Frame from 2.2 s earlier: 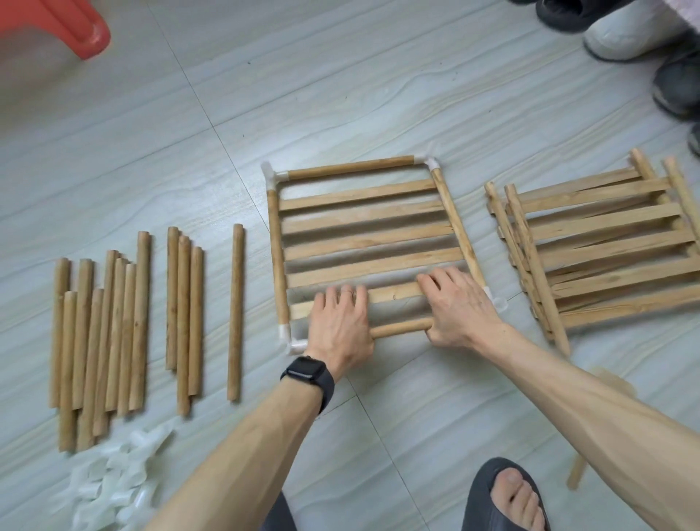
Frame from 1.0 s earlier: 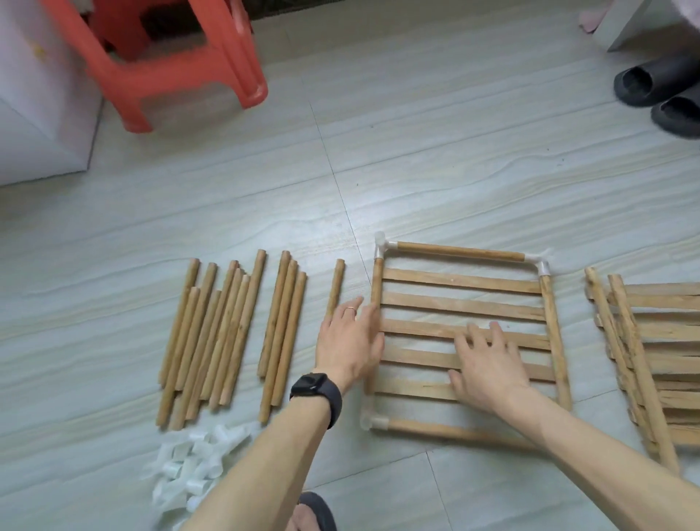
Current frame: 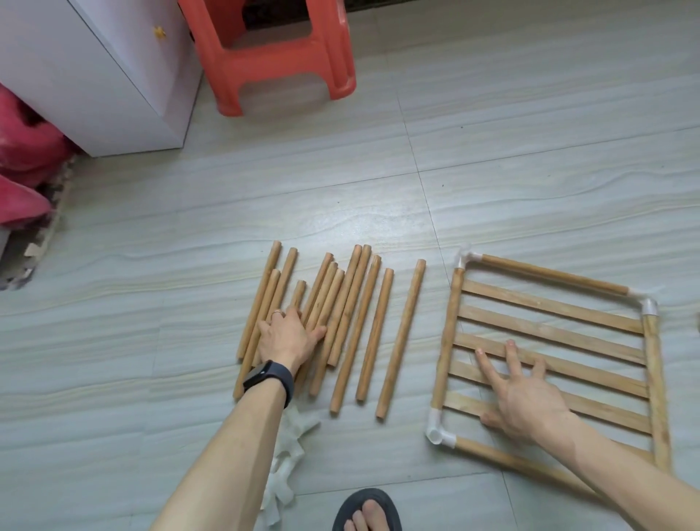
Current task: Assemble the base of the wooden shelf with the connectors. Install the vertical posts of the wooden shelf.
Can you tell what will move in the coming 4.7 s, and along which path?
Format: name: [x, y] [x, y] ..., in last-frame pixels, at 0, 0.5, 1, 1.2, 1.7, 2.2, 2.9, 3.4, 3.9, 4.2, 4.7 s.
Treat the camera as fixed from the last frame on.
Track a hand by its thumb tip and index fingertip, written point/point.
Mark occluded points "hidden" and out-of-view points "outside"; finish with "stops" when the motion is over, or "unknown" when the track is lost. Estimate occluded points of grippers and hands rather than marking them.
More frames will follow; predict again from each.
round wooden rod: [315, 307] [327, 320] [498, 332] [568, 286] [555, 257] [491, 255] [489, 232] [476, 230] [474, 226] [474, 229] [497, 234]
round wooden rod: [375, 334] [375, 334] [375, 334] [375, 334] [375, 334] [375, 334] [375, 334] [375, 334] [375, 334] [412, 333] [488, 344]
round wooden rod: [326, 312] [359, 329] stops
round wooden rod: [282, 339] [305, 354] stops
round wooden rod: [336, 320] [375, 319] stops
left hand: [323, 324]/[296, 311] [334, 315]/[325, 320] [497, 333]/[501, 333] [477, 309]/[457, 289] [451, 362]/[442, 326] [450, 362]/[441, 326] [444, 362]/[441, 325] [459, 365]/[448, 327] [399, 341]/[383, 337] [406, 333]/[395, 340] [473, 341]/[464, 346]
right hand: [475, 412]/[477, 345] [476, 411]/[479, 344] [514, 288]/[505, 312] [583, 254]/[573, 277] [558, 236]/[561, 246] [475, 249]/[489, 247] [476, 214]/[491, 207] [464, 215]/[478, 213] [465, 209]/[476, 212] [462, 212]/[476, 215] [478, 237]/[495, 232]

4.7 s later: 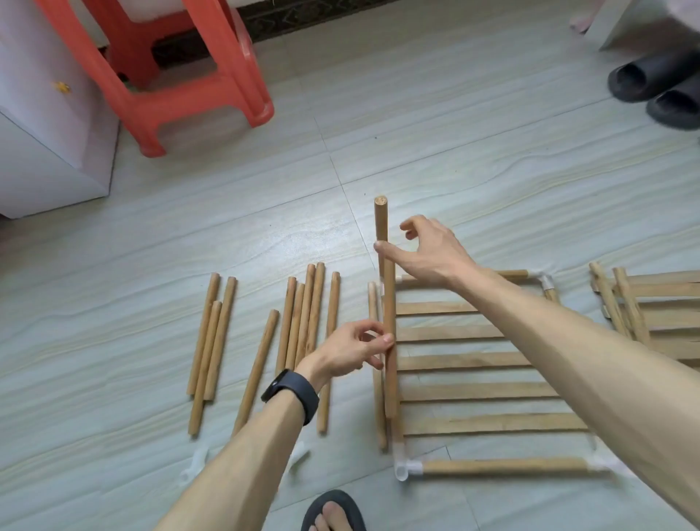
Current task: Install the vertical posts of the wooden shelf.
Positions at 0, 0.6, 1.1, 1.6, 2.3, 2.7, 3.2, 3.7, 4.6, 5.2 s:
slatted wooden shelf base with white corners: [483, 367] [483, 367] [483, 367] [483, 367] [483, 367] [483, 367] [483, 367] [483, 367] [483, 367] [480, 326]
round wooden rod: [390, 337] [623, 275] [660, 272] [625, 249] [620, 252] [618, 209] stops
round wooden rod: [315, 317] [315, 317] [315, 317] [315, 317] [315, 317] [315, 317] [315, 317] [317, 321] [478, 375] [428, 401]
left hand: [392, 335]/[388, 340] [492, 381]/[462, 321] [482, 404]/[457, 341] [484, 405]/[457, 341] [483, 402]/[456, 338] [481, 385]/[462, 326] [338, 365]/[321, 352] [317, 347]/[311, 358] [379, 409]/[396, 389] [405, 406]/[407, 397]
right hand: [377, 242]/[398, 233] [628, 242]/[615, 288] [674, 249]/[673, 284] [627, 226]/[635, 255] [628, 228]/[626, 261] [558, 292]/[569, 300] [388, 395]/[399, 341] [395, 397]/[395, 339] [452, 358]/[458, 370] [402, 393]/[434, 402]

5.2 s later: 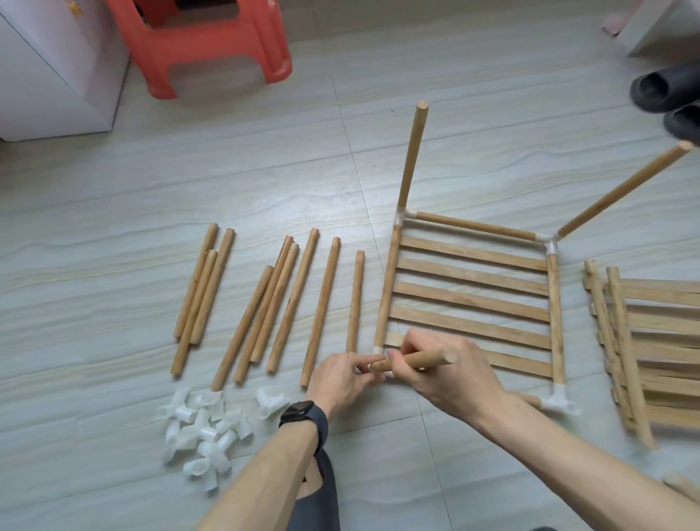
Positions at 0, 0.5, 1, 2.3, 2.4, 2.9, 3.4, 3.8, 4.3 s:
round wooden rod: [413, 361] [380, 372] [397, 359] [425, 362] [425, 365] [404, 369] [385, 373] stops
round wooden rod: [275, 303] [275, 303] [275, 303] [275, 303] [275, 303] [275, 303] [275, 303] [275, 303] [292, 306]
round wooden rod: [293, 301] [293, 301] [293, 301] [293, 301] [293, 301] [293, 301] [293, 301] [298, 291] [308, 300]
left hand: [388, 372]/[391, 363] [365, 370]/[381, 363] [348, 349]/[368, 341] [448, 320]/[425, 346] [450, 320]/[428, 345] [455, 325]/[434, 349] [313, 288]/[317, 291] [288, 341]/[291, 335] [288, 344]/[282, 341]
right hand: [389, 351]/[419, 363] [362, 363]/[399, 375] [382, 381]/[387, 363] [416, 378]/[405, 362] [417, 378]/[406, 362] [416, 382]/[404, 362] [407, 316]/[406, 299] [382, 321]/[395, 302] [381, 322]/[394, 305]

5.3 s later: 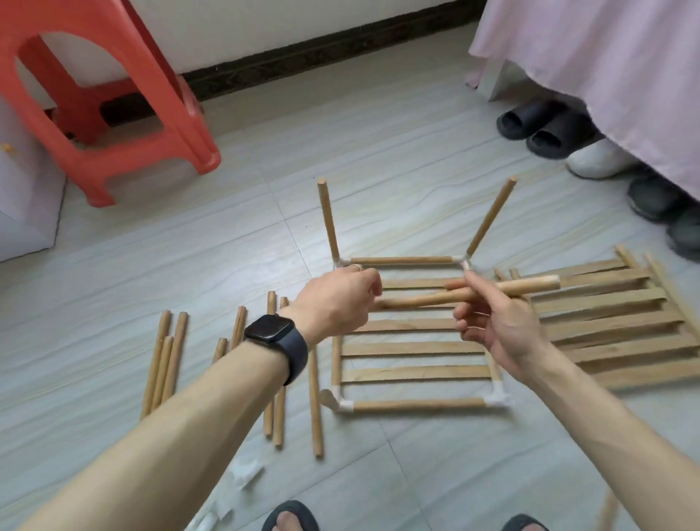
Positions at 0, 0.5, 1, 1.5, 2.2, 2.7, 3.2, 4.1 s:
round wooden rod: [465, 293] [606, 396] [550, 398] [544, 390] [551, 400] [566, 410] hidden hidden
left hand: [373, 289]/[377, 286] [445, 391]/[428, 360] [436, 395]/[421, 364] [438, 396]/[424, 365] [428, 418]/[428, 379] [451, 373]/[428, 368] [246, 322]/[248, 319] [192, 500]/[196, 480]
right hand: [464, 274]/[445, 290] [594, 381]/[581, 387] [535, 386]/[532, 400] [533, 380]/[528, 401] [550, 391]/[553, 421] [544, 415]/[564, 447] [246, 411]/[270, 407] [272, 475]/[247, 465]

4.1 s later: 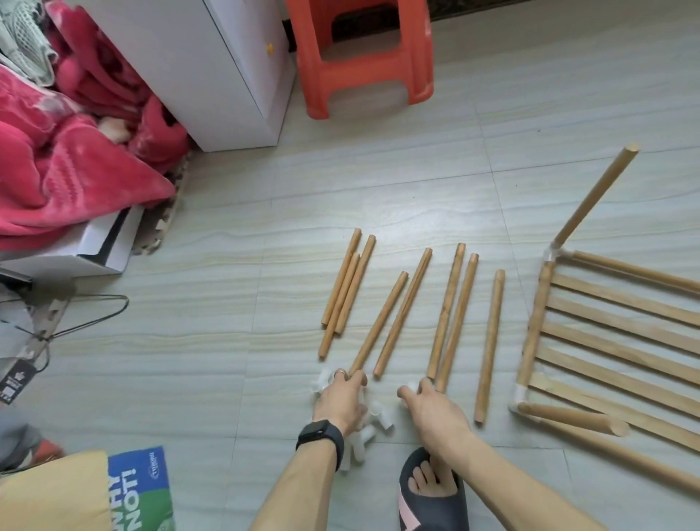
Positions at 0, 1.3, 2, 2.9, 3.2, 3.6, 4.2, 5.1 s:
slatted wooden shelf base with white corners: [634, 367] [634, 367] [634, 367] [680, 434] [649, 426] [657, 422] [697, 377] outside
round wooden rod: [594, 197] [594, 197] [624, 219] [541, 330] [512, 347] [508, 350] [625, 447] outside
round wooden rod: [571, 417] [571, 417] [571, 417] [571, 417] [571, 417] outside outside outside
white plastic corner connector: [352, 403] [605, 194] [622, 203] [547, 301] hidden hidden hidden outside
white plastic corner connector: [410, 394] outside outside outside outside outside outside outside
left hand: [357, 399]/[362, 385] [611, 191]/[609, 189] [658, 188]/[642, 193] [557, 292]/[534, 289] [521, 315]/[501, 325] [518, 320]/[496, 333] [658, 429]/[620, 424] outside
right hand: [432, 417]/[408, 396] outside outside outside outside outside outside outside

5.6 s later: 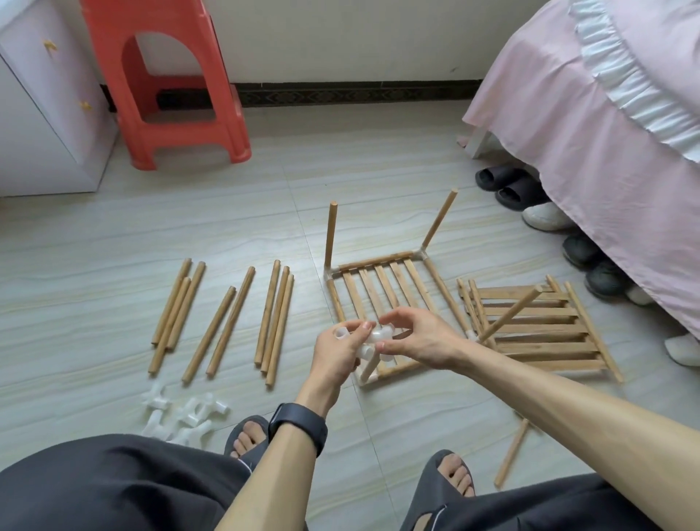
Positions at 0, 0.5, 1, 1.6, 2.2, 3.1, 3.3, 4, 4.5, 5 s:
slatted wooden shelf base with white corners: [394, 309] [399, 311] [405, 306] [410, 307] [414, 309] [406, 304] [405, 303] [402, 312] [400, 294] [393, 295]
round wooden rod: [370, 361] [375, 361] [377, 361] [381, 360] [383, 364] [378, 360] [377, 361] [355, 354] [335, 325] [325, 321]
white plastic corner connector: [347, 336] [353, 327] [351, 324] [357, 327] [359, 329] [349, 334] [348, 337] [342, 315] [325, 285] [316, 283]
white plastic corner connector: [380, 336] [383, 330] [383, 336] [389, 334] [389, 338] [385, 340] [385, 342] [364, 330] [339, 302] [324, 297]
left hand: [370, 321]/[372, 326] [378, 317]/[371, 329] [376, 313]/[374, 328] [384, 316]/[378, 324] [386, 322]/[377, 321] [378, 325]/[375, 326] [378, 327]/[371, 330] [363, 304]/[355, 309] [337, 277]/[332, 280] [345, 298]/[315, 267]
right hand: [374, 348]/[377, 320] [374, 344]/[380, 318] [374, 339]/[386, 318] [378, 336]/[392, 318] [372, 340]/[387, 327] [378, 336]/[380, 345] [379, 339]/[375, 340] [380, 327]/[372, 320] [500, 295]/[506, 278] [491, 315]/[495, 297]

